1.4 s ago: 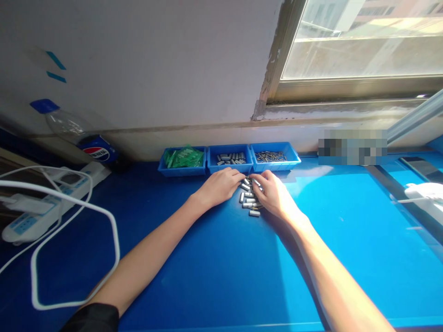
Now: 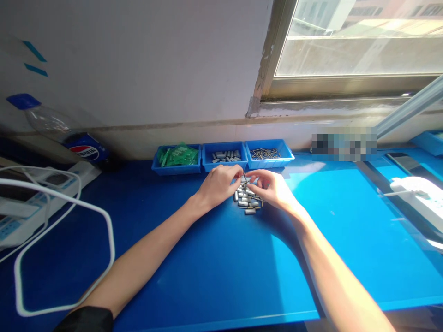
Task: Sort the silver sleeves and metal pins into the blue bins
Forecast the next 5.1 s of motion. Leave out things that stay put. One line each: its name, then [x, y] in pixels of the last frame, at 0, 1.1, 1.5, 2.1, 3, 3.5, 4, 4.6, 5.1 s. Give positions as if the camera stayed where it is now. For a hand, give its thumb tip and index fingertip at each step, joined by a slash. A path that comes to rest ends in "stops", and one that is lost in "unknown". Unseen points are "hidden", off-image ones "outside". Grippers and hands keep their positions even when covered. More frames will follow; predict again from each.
silver sleeve: hidden [232, 177] [244, 175] [230, 158] hidden hidden hidden hidden hidden
silver sleeve: hidden hidden hidden hidden [237, 183] [241, 174] [240, 177] hidden hidden
left hand: [239, 179]/[241, 180] [227, 180]/[233, 177] [241, 178]/[245, 168] [230, 160]/[228, 158] [230, 185]/[234, 187] [242, 178]/[242, 169] [241, 176]/[242, 173] [236, 174]/[244, 174] [232, 182]/[235, 188]
right hand: [248, 186]/[245, 179] [252, 174]/[250, 170] [245, 177]/[244, 174] [251, 171]/[250, 170] [254, 172]/[253, 170] [242, 179]/[242, 175] [241, 180]/[240, 178] [250, 173]/[251, 171] [255, 171]/[255, 170]

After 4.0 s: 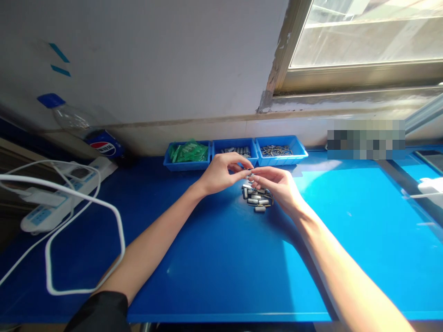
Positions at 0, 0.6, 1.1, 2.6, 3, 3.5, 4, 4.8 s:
left hand: [252, 173]/[252, 170] [246, 170]/[254, 171] [242, 179]/[245, 184] [248, 187]/[266, 182] [245, 182]/[251, 183] [240, 173]/[249, 170] [248, 176]/[253, 170] [241, 174]/[249, 174]
right hand: [252, 176]/[250, 174] [261, 170]/[261, 168] [266, 168]/[266, 167] [266, 166]/[270, 153] [267, 166]/[267, 160] [262, 169]/[262, 164] [254, 175]/[254, 175] [263, 169]/[263, 159]

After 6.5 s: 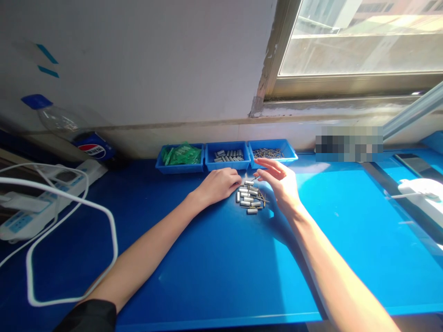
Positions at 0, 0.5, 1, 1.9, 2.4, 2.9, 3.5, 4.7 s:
left hand: [239, 183]/[239, 187] [240, 184]/[240, 189] [235, 185]/[235, 191] [237, 177]/[244, 172] [243, 180]/[247, 178] [240, 184]/[242, 188] [248, 174]/[243, 171] [239, 180]/[240, 179]
right hand: [256, 170]/[257, 161] [258, 170]/[257, 162] [258, 171]/[256, 164] [245, 180]/[244, 175] [256, 169]/[257, 159] [266, 165]/[268, 157] [254, 172]/[255, 167] [254, 171]/[255, 165]

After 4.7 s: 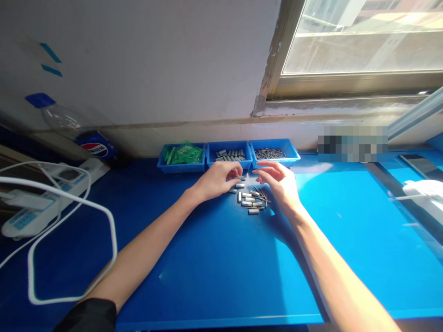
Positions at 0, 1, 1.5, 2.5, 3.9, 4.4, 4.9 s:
silver sleeve: [233, 191] [233, 191] [233, 191] [233, 191] hidden [233, 190] [241, 175]
thin metal pin: hidden hidden hidden hidden [244, 179] [264, 160] hidden
left hand: [240, 180]/[241, 179] [236, 167]/[240, 167] [233, 177]/[236, 182] [237, 180]/[242, 181] [240, 179]/[243, 183] [235, 185]/[236, 187] [237, 177]/[239, 176]
right hand: [256, 170]/[257, 165] [251, 173]/[251, 172] [252, 173]/[252, 171] [255, 177]/[252, 175] [246, 176]/[248, 179] [269, 160]/[271, 155] [255, 170]/[255, 166]

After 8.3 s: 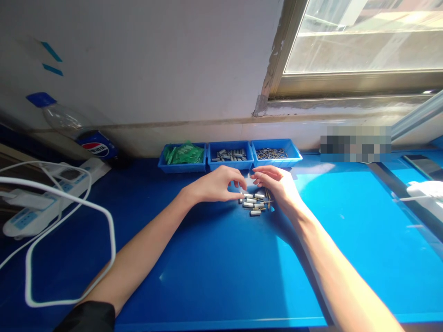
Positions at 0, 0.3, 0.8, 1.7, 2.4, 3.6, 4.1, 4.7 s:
silver sleeve: [241, 196] [240, 196] [245, 177] [233, 154] hidden hidden hidden hidden
thin metal pin: hidden hidden hidden hidden hidden hidden [262, 191] [257, 184]
left hand: [244, 197]/[247, 194] [237, 196]/[239, 197] [245, 180]/[244, 177] [236, 157]/[234, 155] [247, 183]/[252, 181] [249, 188]/[251, 189] [249, 188]/[252, 189] [247, 185]/[256, 175]
right hand: [253, 173]/[253, 172] [257, 171]/[256, 170] [260, 169]/[259, 166] [263, 176]/[266, 177] [255, 190]/[252, 183] [263, 190]/[263, 189] [264, 192]/[263, 190] [263, 191]/[261, 192]

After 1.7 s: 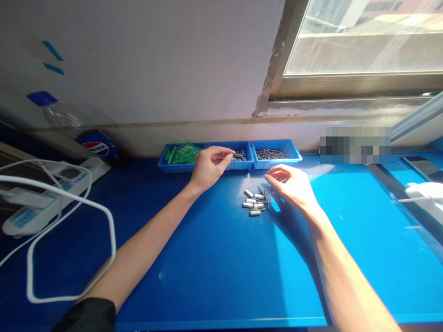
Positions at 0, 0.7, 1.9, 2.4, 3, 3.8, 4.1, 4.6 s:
silver sleeve: [248, 194] [248, 194] [248, 194] [248, 194] [248, 194] [248, 194] [248, 194] [248, 181]
thin metal pin: hidden hidden hidden [262, 192] [257, 184] [258, 172] hidden hidden
left hand: [236, 158]/[234, 155] [247, 183]/[252, 181] [249, 188]/[251, 189] [249, 188]/[251, 190] [247, 185]/[256, 175] [248, 179]/[251, 178] [250, 191]/[252, 191] [248, 183]/[248, 182]
right hand: [263, 176]/[266, 178] [255, 191]/[252, 183] [263, 191]/[263, 189] [264, 193]/[263, 191] [263, 192]/[260, 193] [262, 171]/[262, 169] [272, 167]/[271, 158] [258, 180]/[257, 179]

